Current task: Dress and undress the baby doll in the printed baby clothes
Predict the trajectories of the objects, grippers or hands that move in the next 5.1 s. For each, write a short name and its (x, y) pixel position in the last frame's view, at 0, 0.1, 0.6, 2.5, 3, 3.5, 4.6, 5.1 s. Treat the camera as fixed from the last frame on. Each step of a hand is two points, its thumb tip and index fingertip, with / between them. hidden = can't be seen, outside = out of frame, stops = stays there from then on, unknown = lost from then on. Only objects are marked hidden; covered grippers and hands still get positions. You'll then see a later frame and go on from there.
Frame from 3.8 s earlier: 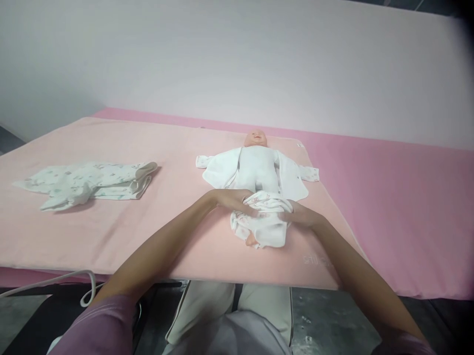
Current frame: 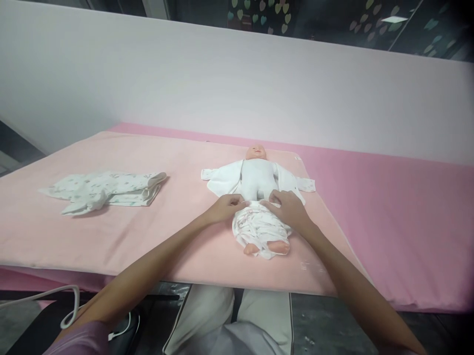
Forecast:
white printed baby pants: (260, 228) (260, 227) (257, 219) (253, 201) (256, 201) (255, 198) stops
baby doll: (257, 173) (257, 173) (257, 173) (253, 165) stops
left hand: (251, 205)/(242, 211) (250, 203)/(239, 210) (241, 189)/(239, 195) unknown
right hand: (262, 202)/(274, 207) (266, 203)/(278, 210) (273, 198)/(275, 202) (266, 170)/(266, 176) (264, 165)/(269, 174) (264, 164)/(265, 172) (265, 163)/(264, 169) (263, 160)/(266, 164)

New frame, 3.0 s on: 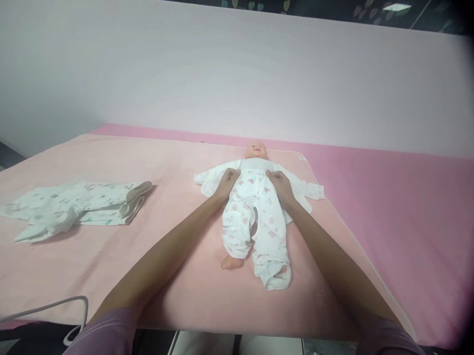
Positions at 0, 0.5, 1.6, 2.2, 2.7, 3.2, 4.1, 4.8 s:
right hand: (267, 170)/(273, 179) (267, 169)/(268, 178) (267, 168)/(267, 174) (265, 163)/(269, 167) (272, 167)/(268, 176) (269, 168)/(272, 174) (273, 161)/(269, 164) (248, 260)/(248, 264)

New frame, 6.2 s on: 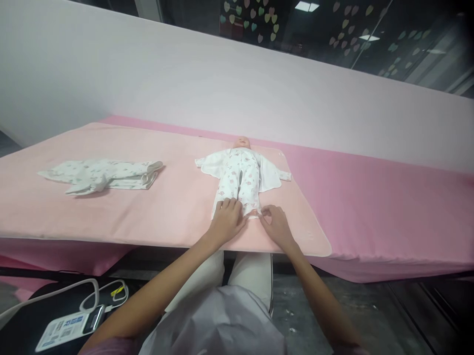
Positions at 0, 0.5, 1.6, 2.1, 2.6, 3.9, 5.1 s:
white printed baby pants: (240, 181) (240, 183) (238, 203) stops
left hand: (246, 215)/(240, 213) (234, 219)/(234, 217) (224, 181)/(226, 183) (221, 188)/(220, 192) (230, 188)/(235, 188) (237, 171)/(241, 164) (245, 144)/(241, 148)
right hand: (262, 215)/(263, 213) (261, 220)/(257, 219) (256, 188)/(250, 193) (256, 194)/(259, 200) (252, 194)/(249, 197) (246, 172)/(248, 172) (247, 146)/(249, 152)

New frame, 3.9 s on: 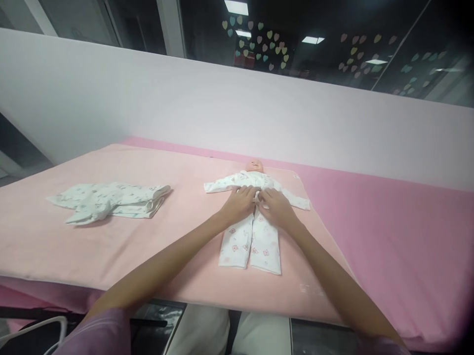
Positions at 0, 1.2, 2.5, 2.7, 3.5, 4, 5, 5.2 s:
left hand: (251, 201)/(256, 192) (259, 168)/(255, 172) (251, 207)/(254, 201) (235, 209)/(236, 200) (232, 209)/(232, 204) (226, 209)/(228, 205) (257, 188)/(250, 190) (257, 188)/(252, 190)
right hand: (262, 203)/(265, 203) (261, 170)/(264, 176) (262, 213)/(264, 209) (269, 216)/(268, 210) (274, 217)/(276, 215) (267, 208)/(267, 209) (262, 183)/(266, 189) (261, 185)/(261, 189)

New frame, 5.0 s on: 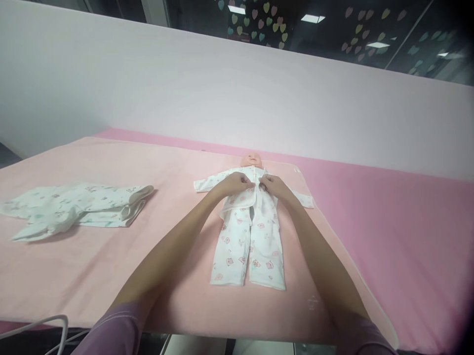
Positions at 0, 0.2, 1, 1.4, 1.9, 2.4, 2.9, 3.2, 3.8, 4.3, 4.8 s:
left hand: (254, 187)/(247, 189) (255, 187)/(249, 188) (252, 188)/(250, 190) (251, 187)/(249, 189) (256, 186)/(248, 191) (256, 189)/(248, 191) (254, 188)/(250, 189) (254, 189)/(251, 186) (256, 179)/(249, 176) (254, 175)/(248, 178) (255, 175)/(248, 178)
right hand: (260, 180)/(265, 188) (259, 183)/(260, 187) (255, 187)/(259, 186) (255, 185)/(255, 187) (253, 186)/(255, 187) (256, 187)/(258, 186) (255, 186)/(257, 185) (258, 186)/(257, 185) (263, 176)/(259, 173) (259, 172)/(260, 172) (259, 175)/(262, 169)

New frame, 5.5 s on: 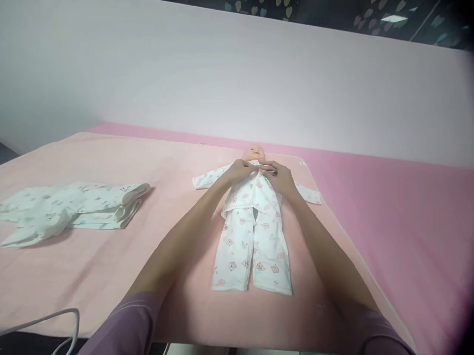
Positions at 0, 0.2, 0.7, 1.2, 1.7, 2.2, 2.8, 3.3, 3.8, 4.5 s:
left hand: (258, 171)/(248, 175) (261, 171)/(249, 176) (260, 170)/(248, 175) (262, 170)/(253, 174) (259, 171)/(253, 175) (254, 161)/(255, 159) (256, 158)/(259, 160) (258, 164)/(257, 162) stops
right hand: (263, 171)/(259, 163) (264, 172)/(259, 164) (263, 174)/(264, 172) (262, 167)/(265, 174) (263, 167)/(265, 173) (264, 164)/(263, 162) (260, 159)/(261, 160) stops

